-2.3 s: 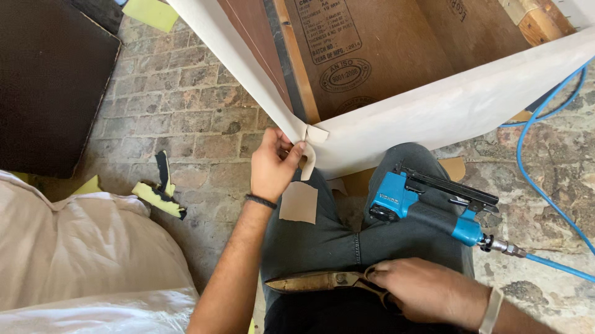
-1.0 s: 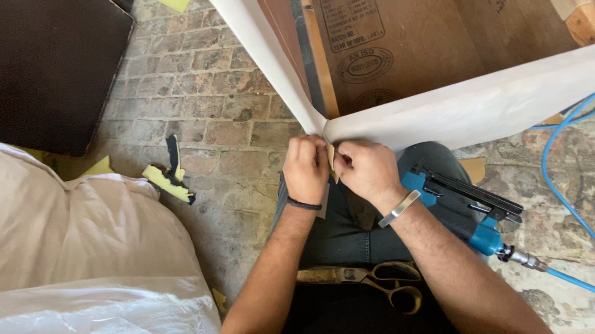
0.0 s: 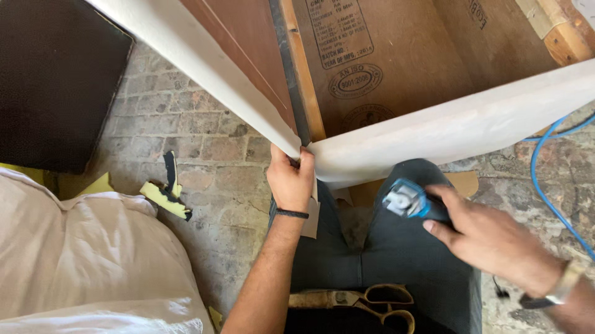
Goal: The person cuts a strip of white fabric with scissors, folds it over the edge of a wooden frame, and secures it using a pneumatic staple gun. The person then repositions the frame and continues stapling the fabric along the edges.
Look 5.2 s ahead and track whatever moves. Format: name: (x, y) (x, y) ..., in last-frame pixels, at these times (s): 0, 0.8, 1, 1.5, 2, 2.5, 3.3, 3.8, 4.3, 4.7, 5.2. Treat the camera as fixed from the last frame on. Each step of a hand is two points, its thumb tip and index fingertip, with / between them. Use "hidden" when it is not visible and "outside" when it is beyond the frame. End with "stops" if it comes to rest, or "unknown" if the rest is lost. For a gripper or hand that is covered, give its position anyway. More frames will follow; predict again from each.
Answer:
blue pneumatic staple gun: (418, 204) (354, 173) (355, 173) (353, 160) (380, 145) (381, 182) (349, 175) (340, 175) (339, 178) stops
left hand: (304, 147)/(291, 139) (301, 157)/(289, 154) (300, 159)/(289, 154) (299, 157)/(293, 152) (305, 155)/(289, 142) (342, 160)/(324, 159) (317, 156)/(307, 151) (326, 158)/(321, 153) (325, 159)/(322, 152) (327, 159)/(323, 155) (320, 161)/(319, 153)
right hand: (434, 237)/(444, 203) (340, 177)/(331, 178) (340, 177)/(331, 178) (343, 172)/(327, 168) (382, 168)/(370, 161) (411, 204)/(390, 156) (397, 186)/(361, 150) (388, 188)/(351, 153) (386, 195)/(346, 157) (382, 190)/(342, 155) (379, 188)/(350, 160)

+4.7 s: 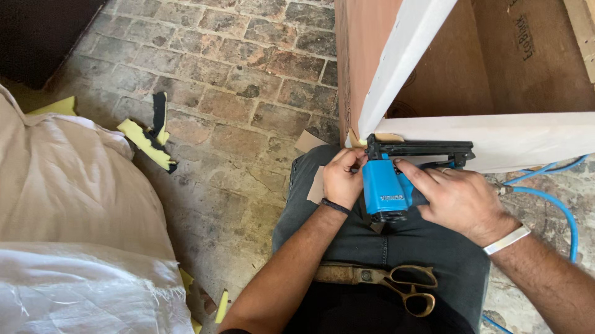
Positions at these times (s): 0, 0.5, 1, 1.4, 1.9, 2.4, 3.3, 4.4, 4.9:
blue pneumatic staple gun: (400, 176) (401, 178) (414, 182) (424, 206) (367, 194) (344, 171) (349, 164) (442, 220) (444, 220)
left hand: (367, 157)/(364, 152) (358, 157)/(360, 149) (364, 126)/(360, 114) (357, 128)/(356, 128) (374, 134)/(368, 127) (386, 138)/(382, 136) (364, 144)/(368, 138) (377, 177)/(379, 168) (379, 162)/(389, 154)
right hand: (421, 202)/(398, 157) (419, 200)/(404, 164) (423, 207)/(404, 159) (419, 242)/(406, 196) (376, 240)/(380, 172) (344, 213)/(369, 162) (346, 206)/(374, 168) (425, 249)/(455, 226) (443, 250)/(447, 221)

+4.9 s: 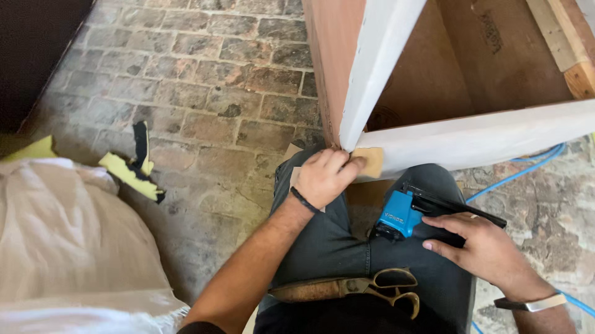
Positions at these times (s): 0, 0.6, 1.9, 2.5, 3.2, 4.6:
blue pneumatic staple gun: (418, 218) (419, 218) (419, 218) (419, 218) (392, 210) (299, 169)
left hand: (351, 169)/(359, 160) (304, 138)/(304, 141) (339, 157)/(332, 147) (325, 132)/(327, 130) (338, 119)/(340, 118) (353, 123)/(344, 114)
right hand: (422, 246)/(423, 218) (369, 164)/(368, 156) (352, 153)/(348, 148) (400, 208)/(406, 193) (408, 244)/(405, 200) (311, 209)/(335, 157)

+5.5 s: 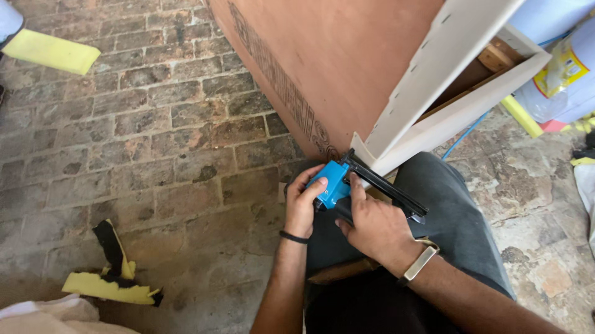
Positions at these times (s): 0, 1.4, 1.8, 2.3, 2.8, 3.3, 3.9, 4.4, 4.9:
blue pneumatic staple gun: (349, 190) (337, 191) (337, 189) (339, 182) (347, 181) (350, 182) (368, 201) (420, 199) (437, 182)
large brass-handled scissors: (349, 269) (349, 269) (349, 269) (349, 269) (349, 269) (349, 269) (349, 269) (349, 269) (376, 290)
left hand: (324, 179)/(326, 166) (314, 185)/(319, 176) (314, 183)/(318, 174) (317, 175)/(320, 164) (322, 175)/(323, 159) (325, 174)/(325, 160) (321, 181)/(336, 175) (339, 204)/(336, 194) (380, 283)/(368, 269)
right hand: (344, 223)/(357, 171) (336, 226)/(347, 180) (334, 223)/(348, 184) (336, 217)/(350, 177) (342, 219)/(358, 170) (341, 220)/(359, 174) (371, 238)/(375, 177) (421, 230)/(421, 180) (427, 218)/(420, 171)

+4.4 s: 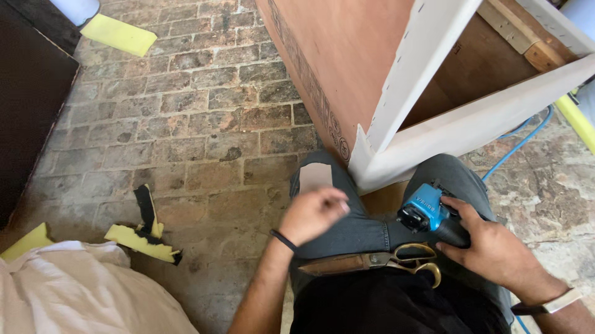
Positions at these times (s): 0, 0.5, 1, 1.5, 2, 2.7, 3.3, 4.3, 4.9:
blue pneumatic staple gun: (435, 215) (450, 205) (588, 278) hidden hidden hidden outside hidden hidden
large brass-handled scissors: (377, 261) (411, 285) (569, 230) hidden hidden hidden outside hidden hidden
white-upholstered wooden box with hinged lid: (423, 74) (423, 74) (423, 74) (423, 74) (423, 74) (423, 74) (423, 74) outside outside
left hand: (346, 211)/(345, 200) (386, 298)/(375, 281) outside unknown
right hand: (437, 248)/(444, 193) (445, 236)/(443, 183) outside unknown

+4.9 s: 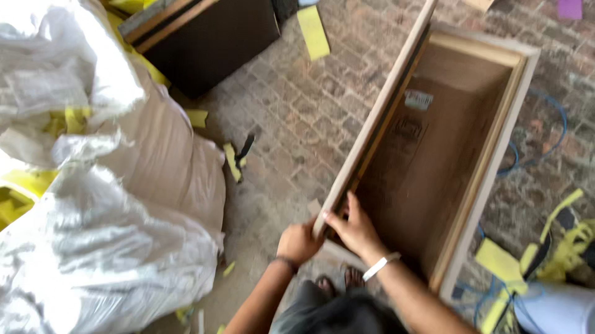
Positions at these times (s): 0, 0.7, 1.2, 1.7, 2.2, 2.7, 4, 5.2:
white-upholstered wooden box with hinged lid: (432, 153) (430, 186) (419, 185) (426, 168) (410, 161) (394, 163) (365, 156) (385, 105)
left hand: (325, 236)/(322, 217) (269, 150)/(278, 145) (306, 59)/(312, 58) outside outside/(431, 11) (426, 10)/(419, 15) outside (323, 27)/(337, 20)
right hand: (327, 215)/(349, 193) (354, 174)/(372, 175) (358, 135)/(381, 147) (386, 71)/(400, 80) (389, 53)/(395, 60) (378, 54)/(384, 58) (332, 71)/(349, 80) (266, 166)/(266, 155)

